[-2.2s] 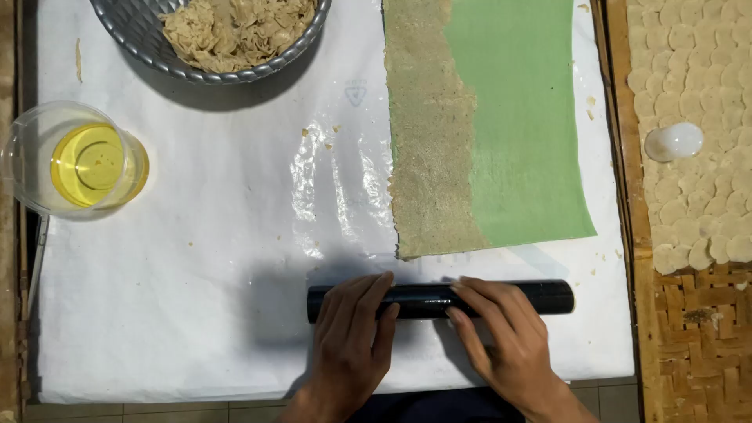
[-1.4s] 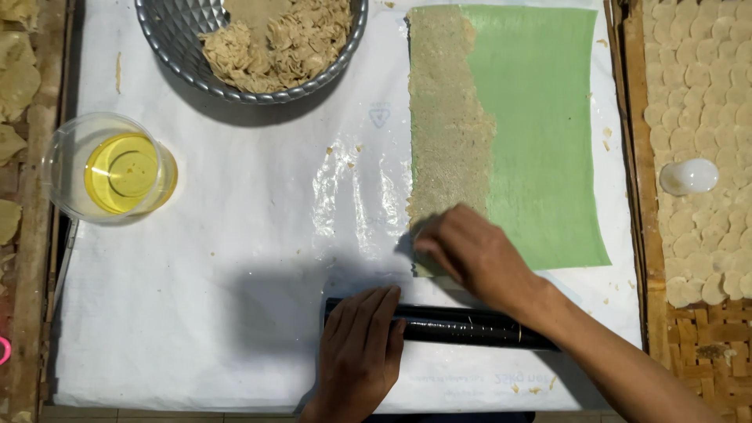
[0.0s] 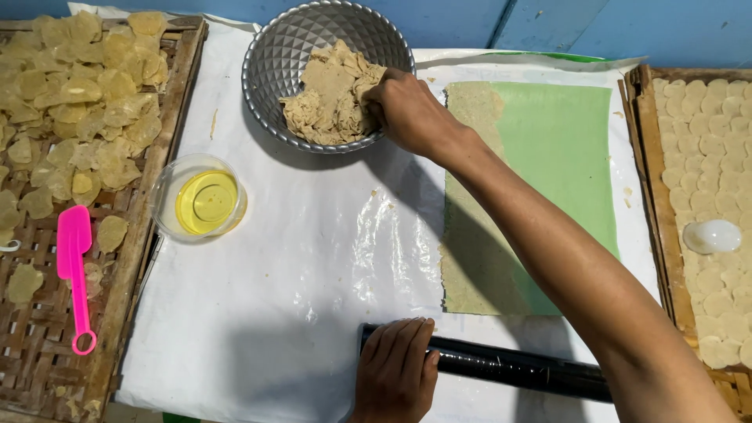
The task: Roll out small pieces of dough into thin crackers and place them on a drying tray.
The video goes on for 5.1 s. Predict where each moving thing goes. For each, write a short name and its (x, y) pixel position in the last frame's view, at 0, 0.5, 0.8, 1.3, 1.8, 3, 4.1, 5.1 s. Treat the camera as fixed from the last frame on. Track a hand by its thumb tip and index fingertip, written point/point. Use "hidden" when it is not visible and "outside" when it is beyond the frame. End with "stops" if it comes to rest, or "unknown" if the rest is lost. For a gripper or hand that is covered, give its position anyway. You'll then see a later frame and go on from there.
black rolling pin: (489, 363) (489, 362) (490, 360) (493, 358) (498, 357) (476, 197) (483, 224) (424, 181)
small pinch of dough: hidden (369, 95) (394, 97) (453, 204) (449, 198) hidden hidden hidden
left hand: (437, 354)/(431, 323) (439, 352)/(433, 322) (437, 352)/(432, 324) (443, 349)/(437, 319) (455, 370)/(451, 319) (448, 213)/(432, 156) (446, 258)/(428, 230) (411, 236)/(382, 208)
right hand: (371, 110)/(371, 120) (372, 98)/(384, 104) (394, 97)/(394, 100) (459, 212)/(459, 197) (462, 212)/(447, 194) (483, 197)/(501, 150) (502, 241)/(507, 209) (453, 162)/(424, 153)

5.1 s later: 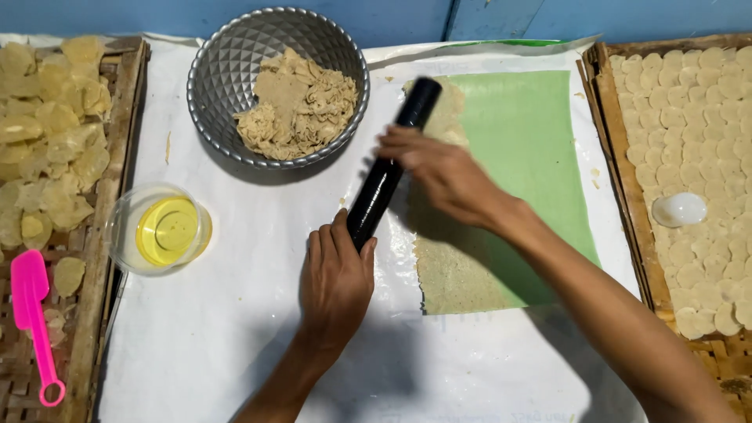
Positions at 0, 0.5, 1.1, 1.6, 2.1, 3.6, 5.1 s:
black rolling pin: (382, 182) (411, 226) (354, 223) (401, 262) (345, 269) (335, 267) (356, 264)
left hand: (376, 237)/(344, 213) (400, 299)/(375, 267) (359, 285)/(333, 250) (403, 331)/(371, 292) (350, 323)/(320, 289) (340, 318)/(315, 285) (358, 317)/(335, 279)
right hand: (406, 160)/(379, 153) (420, 230)/(408, 184) (394, 180)/(369, 176) (404, 251)/(397, 202) (339, 260)/(332, 223) (426, 228)/(416, 201) (515, 284)/(521, 277)

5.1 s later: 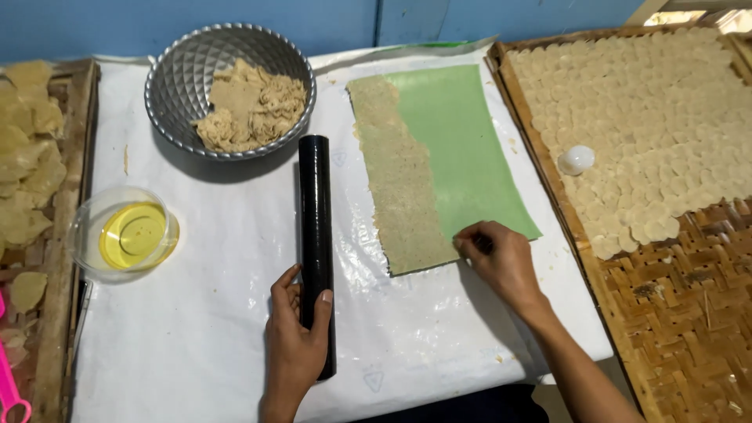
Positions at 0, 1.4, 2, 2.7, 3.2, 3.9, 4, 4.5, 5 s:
black rolling pin: (316, 250) (419, 236) (407, 257) (415, 295) (417, 296) (418, 293) (419, 293) (420, 302) (419, 305)
green sheet with flattened dough: (432, 162) (409, 168) stops
thin dough scrap: hidden hidden hidden (425, 289) (412, 254) (426, 285) (431, 293) (427, 292) (403, 248)
left hand: (325, 297)/(298, 268) (386, 262)/(392, 223) (406, 287)/(376, 232) (387, 319)/(376, 289) (389, 319)/(378, 290) (392, 316)/(379, 284) (392, 317)/(379, 285) (388, 326)/(383, 302) (389, 328)/(382, 301)
right hand: (459, 247)/(462, 240) (470, 238)/(465, 227) (434, 248)/(440, 202) (436, 308)/(433, 274) (419, 261)/(413, 252) (433, 292)/(425, 285) (440, 305)/(428, 286) (432, 299)/(425, 293) (412, 251)/(411, 247)

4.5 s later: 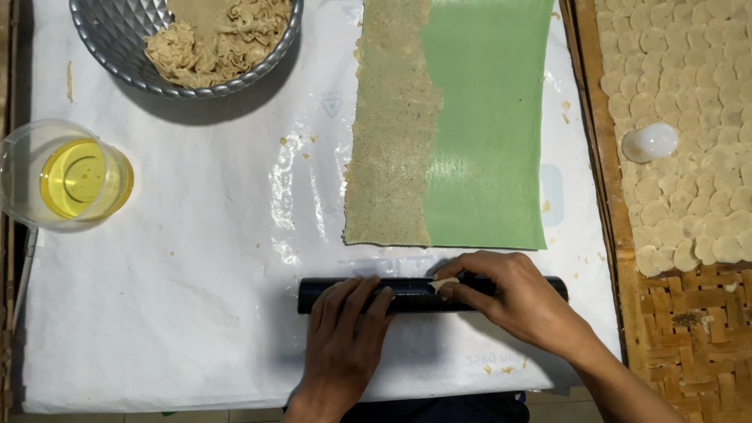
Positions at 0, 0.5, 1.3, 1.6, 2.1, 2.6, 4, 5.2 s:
black rolling pin: (432, 294) (432, 296) (433, 299) (435, 299) (420, 228) (422, 271) (413, 187) (423, 182)
thin dough scrap: (443, 284) (422, 225) (425, 228) (428, 231) (428, 231) (428, 231) hidden hidden
left hand: (392, 313)/(389, 289) (393, 315)/(388, 287) (404, 317)/(402, 284) (406, 315)/(408, 279) (405, 242)/(396, 200) (383, 311)/(391, 276) (392, 200)/(375, 197) (396, 195)/(375, 173)
right hand: (448, 292)/(441, 281) (433, 229)/(432, 224) (452, 245)/(428, 222) (464, 243)/(432, 212) (460, 198)/(456, 171) (460, 297)/(475, 245) (267, 80)/(261, 38) (263, 3)/(268, 3)

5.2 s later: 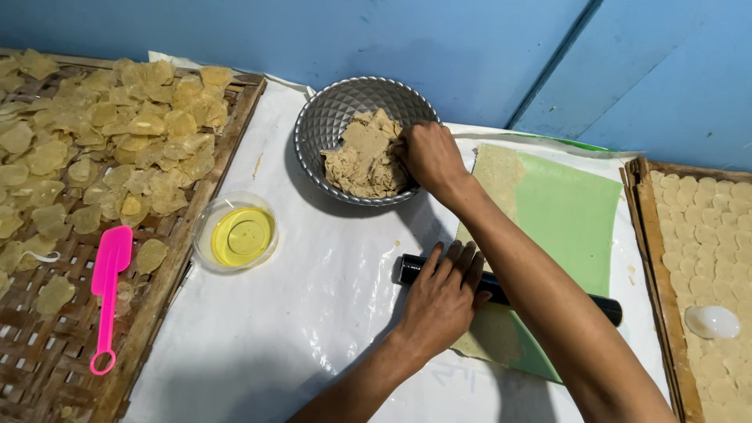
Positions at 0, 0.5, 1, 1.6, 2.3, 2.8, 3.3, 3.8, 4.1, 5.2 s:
black rolling pin: (505, 290) (510, 293) (510, 294) (520, 294) (530, 302) (526, 327) (519, 347) (509, 308) (512, 305) (499, 382)
small pinch of dough: hidden (418, 134) (528, 262) (529, 347) (540, 354) (538, 357) (534, 352) (530, 346) stops
left hand: (481, 295)/(464, 274) (491, 296)/(475, 266) (495, 302)/(487, 265) (502, 302)/(499, 271) (505, 314)/(511, 283) (503, 339)/(504, 309) (494, 353)/(508, 320) (515, 291)/(498, 245) (497, 318)/(501, 280) outside/(486, 380)
right hand: (411, 145)/(413, 145) (417, 134)/(418, 136) (532, 264)/(523, 265) (541, 367)/(531, 354) (541, 364)/(549, 353) (546, 373)/(542, 361) (559, 355)/(577, 315) (571, 272)/(582, 245) (578, 266)/(584, 243) outside/(566, 403)

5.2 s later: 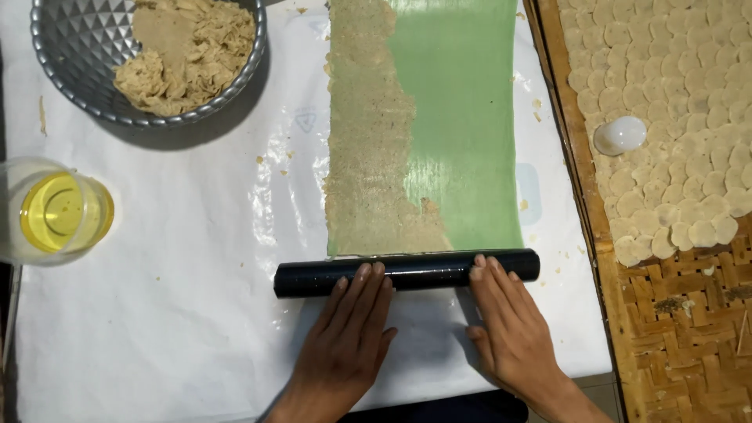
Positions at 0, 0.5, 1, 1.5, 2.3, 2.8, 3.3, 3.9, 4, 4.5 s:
black rolling pin: (407, 273) (414, 303) (416, 304) (416, 301) (401, 224) (406, 275) (410, 287) (420, 284) (422, 298) (411, 287)
thin dough scrap: hidden (437, 295) (448, 240) (447, 234) hidden hidden hidden hidden hidden hidden
thin dough scrap: hidden hidden hidden hidden hidden hidden (449, 269) (455, 279) (468, 253) (462, 236)
left hand: (395, 330)/(386, 281) (392, 320)/(380, 294) (396, 320)/(384, 292) (409, 314)/(416, 280) (415, 228)/(384, 173) (402, 329)/(393, 291) (396, 304)/(397, 277) (407, 300)/(409, 288) (408, 315)/(411, 299) (397, 303)/(399, 285)
right hand: (467, 322)/(476, 270) (458, 312)/(441, 271) (463, 249)/(457, 235) (475, 251)/(468, 227) (465, 190)/(483, 136) (477, 320)/(490, 266) (482, 281)/(484, 260) (470, 294)/(457, 279) (487, 259)/(476, 247) (494, 252)/(483, 233)

